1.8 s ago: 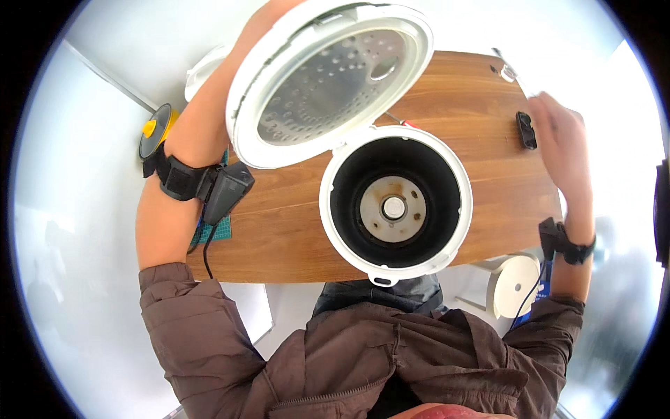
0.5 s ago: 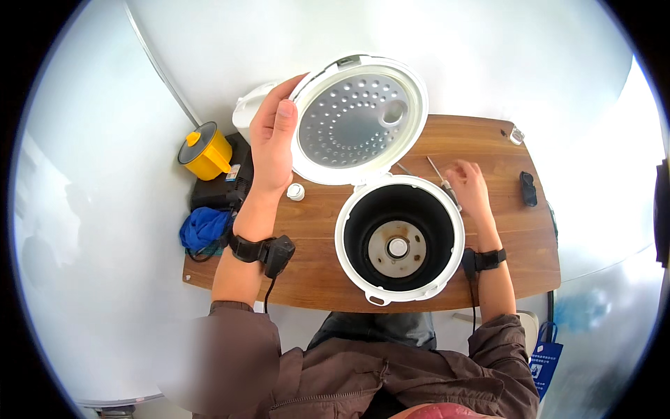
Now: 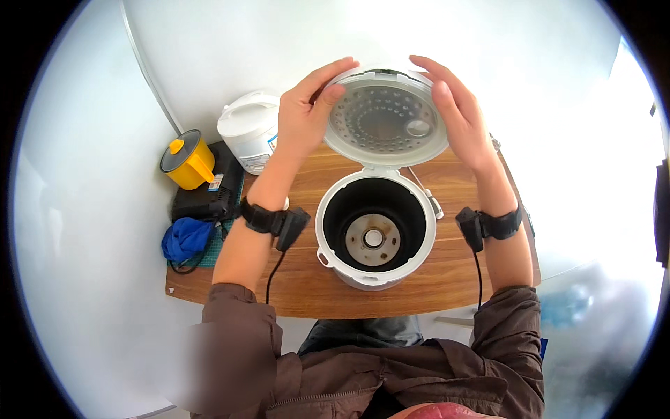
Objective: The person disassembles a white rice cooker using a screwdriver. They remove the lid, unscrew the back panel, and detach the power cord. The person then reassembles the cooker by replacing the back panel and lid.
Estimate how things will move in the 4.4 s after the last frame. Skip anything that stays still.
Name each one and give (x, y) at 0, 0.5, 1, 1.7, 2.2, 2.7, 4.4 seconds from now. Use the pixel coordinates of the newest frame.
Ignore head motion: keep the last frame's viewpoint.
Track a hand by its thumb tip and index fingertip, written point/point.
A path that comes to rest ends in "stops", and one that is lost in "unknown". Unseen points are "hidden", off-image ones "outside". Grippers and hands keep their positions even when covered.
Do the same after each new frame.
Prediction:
large white rice cooker with hinged lid: (375, 215) (378, 229) (377, 233) (375, 232) (379, 231) (380, 229) (366, 201)
left hand: (346, 86)/(349, 65) (362, 97)/(377, 82) (369, 103)/(374, 86) (381, 110)/(380, 93) (379, 102)/(380, 93) (380, 109)/(378, 97) (296, 197)/(318, 160)
right hand: (434, 83)/(415, 64) (413, 78)/(401, 74) (398, 72)/(394, 72) (399, 91)/(393, 82) (396, 84)/(395, 79) (397, 93)/(393, 89) (356, 254)/(361, 231)

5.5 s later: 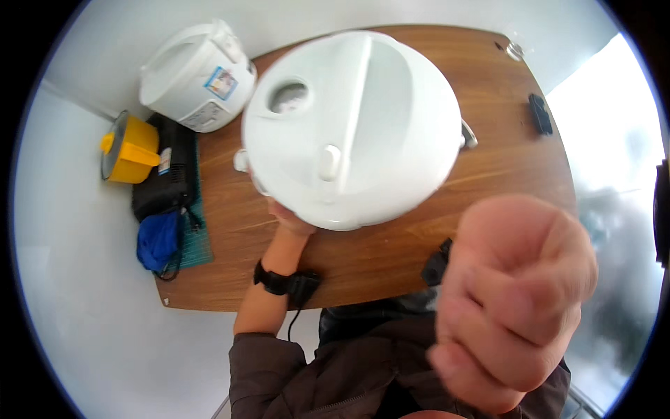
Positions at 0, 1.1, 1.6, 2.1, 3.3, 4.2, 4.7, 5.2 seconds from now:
large white rice cooker with hinged lid: (351, 131) (351, 128) (363, 121) (361, 114) (363, 92) (351, 87) (346, 108) (340, 111)
stars-and-stripes screwdriver: hidden (469, 139) (469, 139) (469, 139) (469, 139) (433, 127) (486, 198) (457, 214)
white plastic hinge cover: hidden hidden hidden hidden (419, 136) (384, 125) (386, 118) (362, 56)
left hand: (261, 200)/(272, 149) (255, 202)/(278, 143) (272, 181)/(255, 129) (341, 215)/(240, 130) (358, 184)/(277, 110) (361, 158)/(270, 107) (362, 161)/(277, 106) (344, 150)/(260, 99)
right hand: (458, 377)/(440, 373) (532, 397)/(514, 391) (528, 401)/(517, 395) (585, 95)/(567, 74) (423, 8)/(411, 8) (443, 136)/(453, 111) (484, 219)/(504, 201) (464, 227)/(478, 211)

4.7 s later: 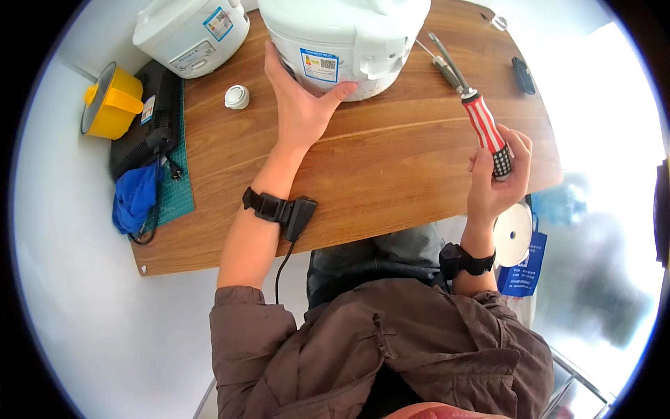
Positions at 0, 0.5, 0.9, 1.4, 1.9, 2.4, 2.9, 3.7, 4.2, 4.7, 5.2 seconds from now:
large white rice cooker with hinged lid: (343, 44) (342, 36) (360, 35) (345, 15) outside outside outside outside outside outside outside
stars-and-stripes screwdriver: (481, 118) (458, 123) (466, 125) (459, 70) (440, 35) (475, 31) (473, 38) (478, 35) (474, 32) (449, 30) (441, 33)
white plastic hinge cover: (379, 60) outside stops
left hand: (358, 90)/(274, 44) (345, 70)/(266, 24) (381, 5)/outside outside outside outside outside outside outside outside outside
right hand: (479, 146)/(497, 127) (461, 151)/(475, 129) (465, 151)/(480, 129) (455, 98)/(464, 73) (437, 55)/(435, 43) (446, 57)/(453, 31) (436, 60)/(453, 38) (443, 61)/(460, 38) (446, 62)/(467, 38) (447, 65)/(467, 47) (442, 70)/(464, 46)

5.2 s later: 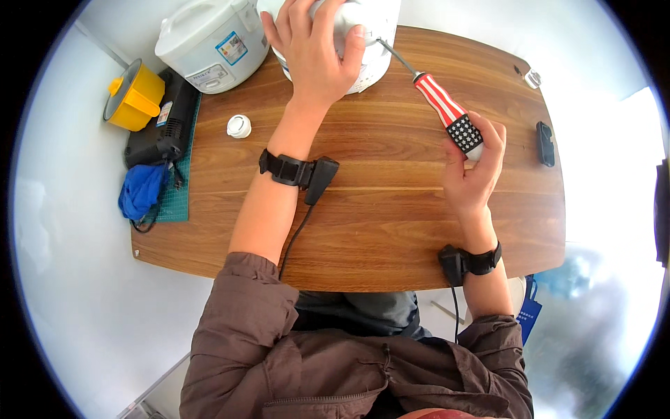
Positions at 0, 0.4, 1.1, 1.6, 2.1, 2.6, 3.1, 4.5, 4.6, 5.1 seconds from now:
right hand: (445, 135)/(473, 111) (450, 140)/(474, 112) (450, 134)/(478, 104) (450, 134)/(471, 104) (445, 132)/(478, 99) (455, 131)/(480, 102) (447, 135)/(470, 99) (430, 140)/(466, 108) (432, 138)/(468, 107) (473, 125)/(480, 105)

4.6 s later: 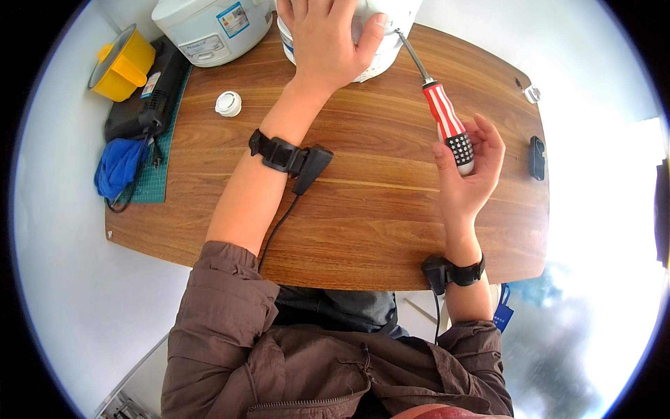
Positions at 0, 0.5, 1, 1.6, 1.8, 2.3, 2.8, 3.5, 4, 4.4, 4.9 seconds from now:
large white rice cooker with hinged lid: (354, 34) (353, 36) (343, 22) (340, 22) (341, 23) (341, 26) (341, 26) (339, 14) stops
stars-and-stripes screwdriver: (440, 108) (451, 97) (457, 100) (457, 97) (456, 97) (448, 102) (475, 112) (468, 112) (442, 121) (427, 120) (414, 123)
left hand: (387, 17)/outside (384, 16)/outside (394, 37)/(407, 27) (399, 37)/(401, 32) (396, 36)/(398, 32) (395, 37)/(399, 29) (399, 35)/(397, 32) (402, 102)/(400, 97) (280, 98)/(278, 93) (282, 104)/(280, 100) (294, 78)/(295, 72)
right hand: (435, 141)/(475, 116) (478, 133)/(484, 114) (457, 138)/(488, 114) (469, 140)/(485, 119) (465, 141)/(486, 118) (447, 145)/(475, 128) (479, 145)/(509, 136) (480, 134)/(497, 125) (463, 127)/(468, 121) (446, 127)/(451, 122) (434, 130)/(436, 124)

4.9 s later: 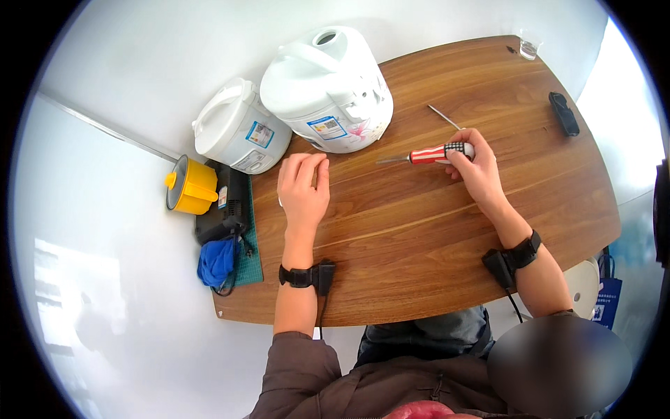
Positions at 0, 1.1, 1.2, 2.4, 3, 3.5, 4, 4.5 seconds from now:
stars-and-stripes screwdriver: (427, 156) (404, 165) stops
left hand: (324, 164)/(322, 159) (314, 87)/(311, 74) (314, 87)/(311, 74) (318, 86)/(311, 74) (313, 85)/(310, 72) (314, 84)/(310, 71) (334, 87)/(312, 72) (282, 53)/(291, 35)
right hand: (450, 151)/(452, 144) (390, 136)/(413, 80) (383, 131)/(410, 73) (357, 117)/(384, 74) (361, 115)/(385, 73) (362, 115)/(388, 78) (363, 117)/(386, 79) (360, 117)/(380, 80)

